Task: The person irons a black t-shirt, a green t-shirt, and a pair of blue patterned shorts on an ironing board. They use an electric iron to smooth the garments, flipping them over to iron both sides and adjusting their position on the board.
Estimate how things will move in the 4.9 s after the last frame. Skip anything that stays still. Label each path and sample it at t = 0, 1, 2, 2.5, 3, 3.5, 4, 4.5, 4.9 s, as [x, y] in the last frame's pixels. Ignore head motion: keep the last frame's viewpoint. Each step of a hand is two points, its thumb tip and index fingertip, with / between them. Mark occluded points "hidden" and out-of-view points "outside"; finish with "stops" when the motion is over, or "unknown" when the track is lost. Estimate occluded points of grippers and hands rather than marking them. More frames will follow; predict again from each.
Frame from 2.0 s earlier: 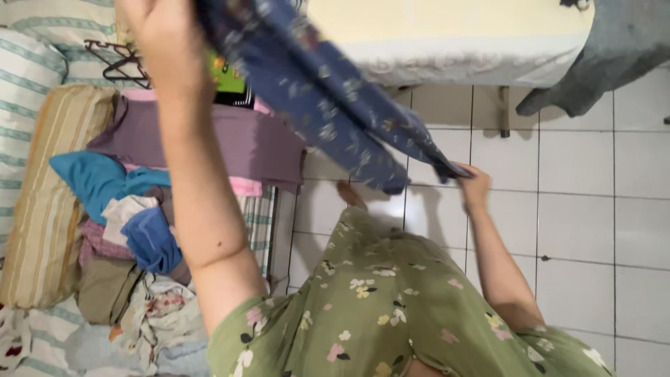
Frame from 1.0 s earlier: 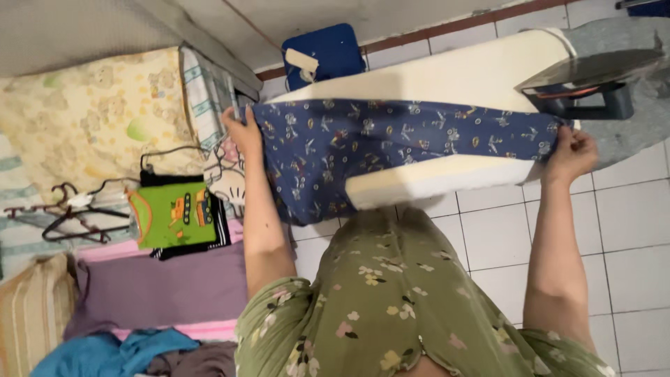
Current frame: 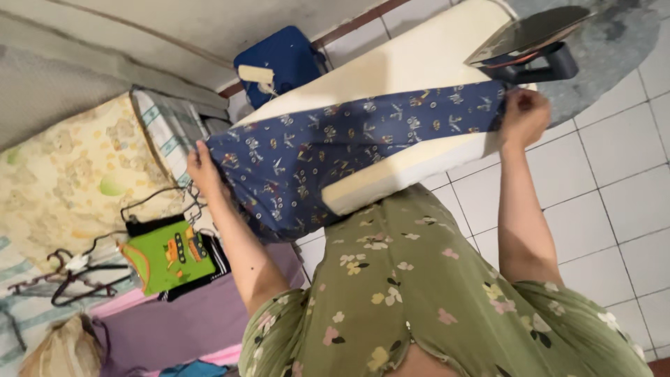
blue patterned pants: [335, 141] [330, 131] [329, 163] [335, 159] [310, 150] [301, 158] [323, 185] [332, 173] [334, 168]
electric iron: [529, 50] [529, 50] [529, 50] [477, 40] [319, 199] [286, 194] [249, 174] [266, 155] [351, 149]
left hand: [198, 143]/[208, 149] [198, 137]/[191, 139] [304, 214]/[299, 200] [236, 188]/[223, 193] [227, 191]/[222, 191] [205, 204]/[212, 201] [216, 182]/[218, 183] [226, 175]/[221, 177] [228, 175]/[225, 178]
right hand: [510, 94]/[518, 99] [552, 74]/[556, 73] [524, 121]/[546, 100] [494, 30]/[485, 36] [295, 201]/[308, 181] [265, 203]/[274, 184] [240, 179]/[250, 161] [248, 154]/[262, 138] [332, 155]/[351, 140]

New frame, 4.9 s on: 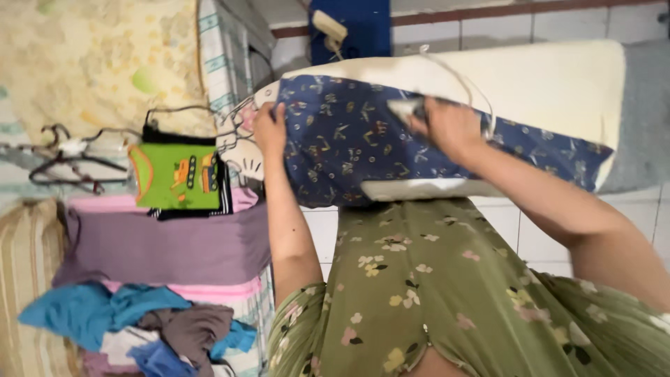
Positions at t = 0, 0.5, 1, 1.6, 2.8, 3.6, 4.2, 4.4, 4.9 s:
blue patterned pants: [387, 136] [397, 136] [418, 134] [435, 139] outside [405, 125] [407, 124] [401, 122] [401, 123]
electric iron: [431, 119] [555, 147] [623, 168] [634, 187] outside stops
left hand: [281, 104]/[274, 106] [284, 103]/[276, 104] [294, 134]/[278, 120] [323, 217]/[312, 164] unknown
right hand: [407, 120]/[429, 111] [533, 139]/[548, 136] [608, 149]/[624, 165] [640, 152]/[662, 171] outside [588, 161]/[594, 152] [606, 140]/[622, 138] [578, 151]/[610, 135] [623, 125]/[617, 126]

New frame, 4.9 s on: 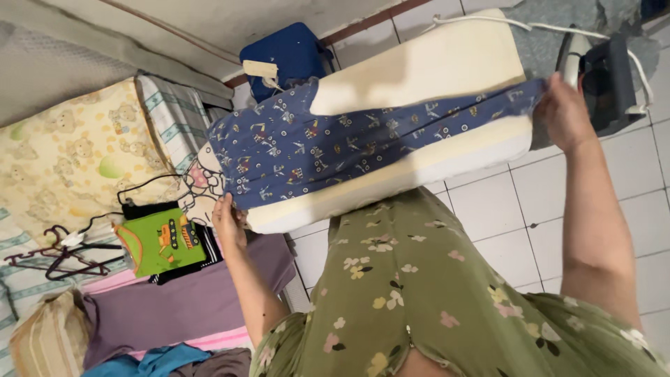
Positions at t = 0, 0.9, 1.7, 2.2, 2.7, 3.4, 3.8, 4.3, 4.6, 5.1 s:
blue patterned pants: [340, 145] [340, 157] [335, 158] [335, 180] [325, 190] [324, 185] [327, 174] [332, 161] [335, 154] [339, 163]
electric iron: [599, 84] [599, 84] [390, 142] [269, 175] [251, 197] [235, 209] [252, 217] [253, 223] [312, 174] [375, 194]
left hand: [228, 195]/[230, 205] [235, 209]/[224, 206] [222, 169]/[204, 168] [220, 169]/[195, 164] [225, 207]/[212, 213] [233, 217]/[214, 217] [222, 220]/[207, 218] [224, 214]/[227, 215] [236, 203]/[226, 208] [235, 191]/[228, 195]
right hand: [543, 88]/[541, 89] [527, 144]/[534, 142] unknown

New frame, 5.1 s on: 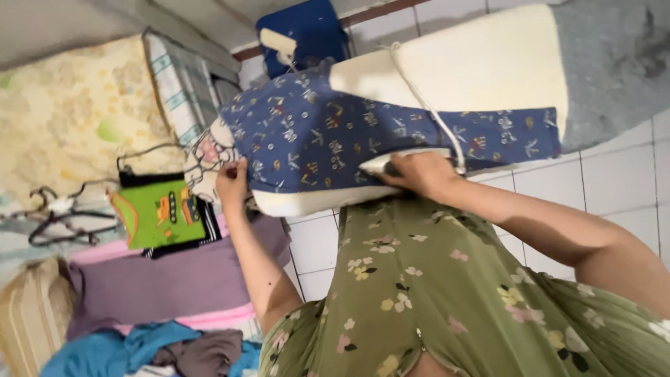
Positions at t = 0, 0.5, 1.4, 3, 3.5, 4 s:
blue patterned pants: [356, 141] [356, 141] [385, 143] outside outside outside
electric iron: [406, 170] [497, 152] [610, 111] [592, 131] stops
left hand: [246, 162]/[238, 166] [246, 156]/[235, 154] [321, 47]/[321, 7] unknown
right hand: [386, 170]/[402, 159] [484, 137]/[504, 143] [600, 65]/[627, 82] [252, 71]/[251, 17] [266, 115]/[283, 66] outside

